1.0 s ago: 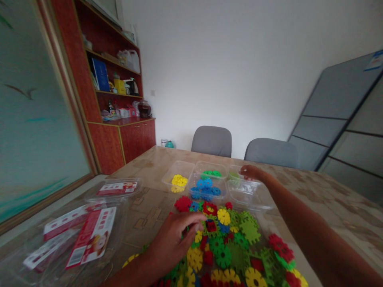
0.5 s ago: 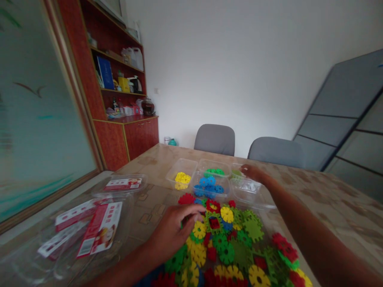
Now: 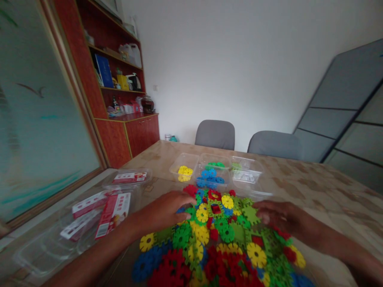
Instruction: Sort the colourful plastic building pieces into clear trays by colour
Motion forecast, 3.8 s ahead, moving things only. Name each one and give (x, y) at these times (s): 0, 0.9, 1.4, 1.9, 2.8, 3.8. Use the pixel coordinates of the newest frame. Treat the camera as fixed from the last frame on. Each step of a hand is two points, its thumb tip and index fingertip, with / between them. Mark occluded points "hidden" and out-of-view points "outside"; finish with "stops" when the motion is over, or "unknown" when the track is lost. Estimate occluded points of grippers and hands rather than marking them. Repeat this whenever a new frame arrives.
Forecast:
left hand: (189, 216)/(198, 205) (195, 252)/(205, 235) (199, 261)/(214, 243) (197, 265)/(213, 243) (201, 245)/(214, 226) (174, 268)/(179, 256)
right hand: (263, 218)/(252, 211) (265, 268)/(248, 244) (249, 268)/(235, 242) (236, 283)/(222, 248) (236, 274)/(221, 233) (234, 284)/(219, 240)

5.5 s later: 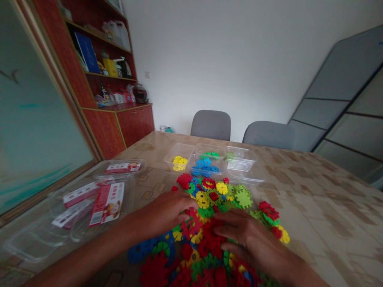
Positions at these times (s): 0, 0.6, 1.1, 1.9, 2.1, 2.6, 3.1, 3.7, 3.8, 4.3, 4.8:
bunch of red plastic building pieces: (191, 225) (194, 227) (199, 227) (205, 211) (212, 222) (212, 230) (220, 223) (222, 216) (222, 225) (219, 218) (222, 226)
left hand: (190, 217)/(198, 216) (190, 217)/(198, 215) (199, 237)/(209, 214) (199, 223)/(214, 187) (208, 238)/(222, 197) (200, 219)/(210, 199) (214, 280)/(211, 258) (216, 269)/(234, 226) (210, 248)/(223, 204) (213, 234)/(216, 194) (203, 219)/(211, 196)
right hand: (221, 244)/(212, 237) (220, 247)/(209, 232) (227, 219)/(219, 211) (223, 244)/(214, 213) (225, 243)/(218, 206) (218, 254)/(209, 212) (225, 238)/(215, 207) (230, 229)/(221, 203) (233, 221)/(224, 202) (228, 234)/(218, 206) (227, 247)/(215, 208)

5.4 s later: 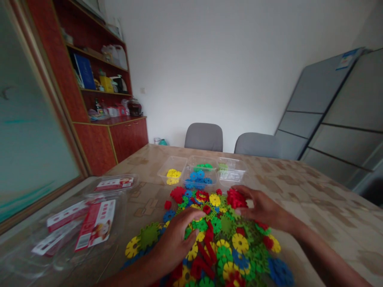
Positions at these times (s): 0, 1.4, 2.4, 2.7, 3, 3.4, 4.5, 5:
bunch of red plastic building pieces: (236, 199) (225, 184) stops
yellow plastic flower disc: (191, 251) (191, 251) (191, 251) (191, 251) (191, 252) (199, 236) (171, 212) hidden
left hand: (193, 233)/(205, 217) (176, 199)/(184, 191) (184, 223)/(195, 211) (187, 246)/(195, 235) (190, 274)/(203, 253) (199, 244)/(194, 254) (173, 214)/(180, 215) (129, 248)/(149, 239)
right hand: (236, 209)/(229, 191) (245, 187)/(240, 184) (248, 232)/(239, 222) (241, 234)/(235, 233) (240, 243)/(229, 228) (232, 241)/(226, 227) (229, 232)/(224, 229) (225, 239)/(220, 223)

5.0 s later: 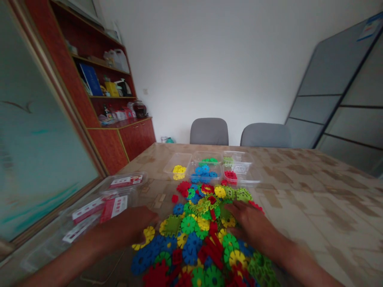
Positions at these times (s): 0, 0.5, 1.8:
yellow plastic flower disc: (145, 237) (155, 228) (169, 219)
left hand: (141, 237)/(158, 229) (150, 232)/(157, 227) (168, 215)/(167, 216)

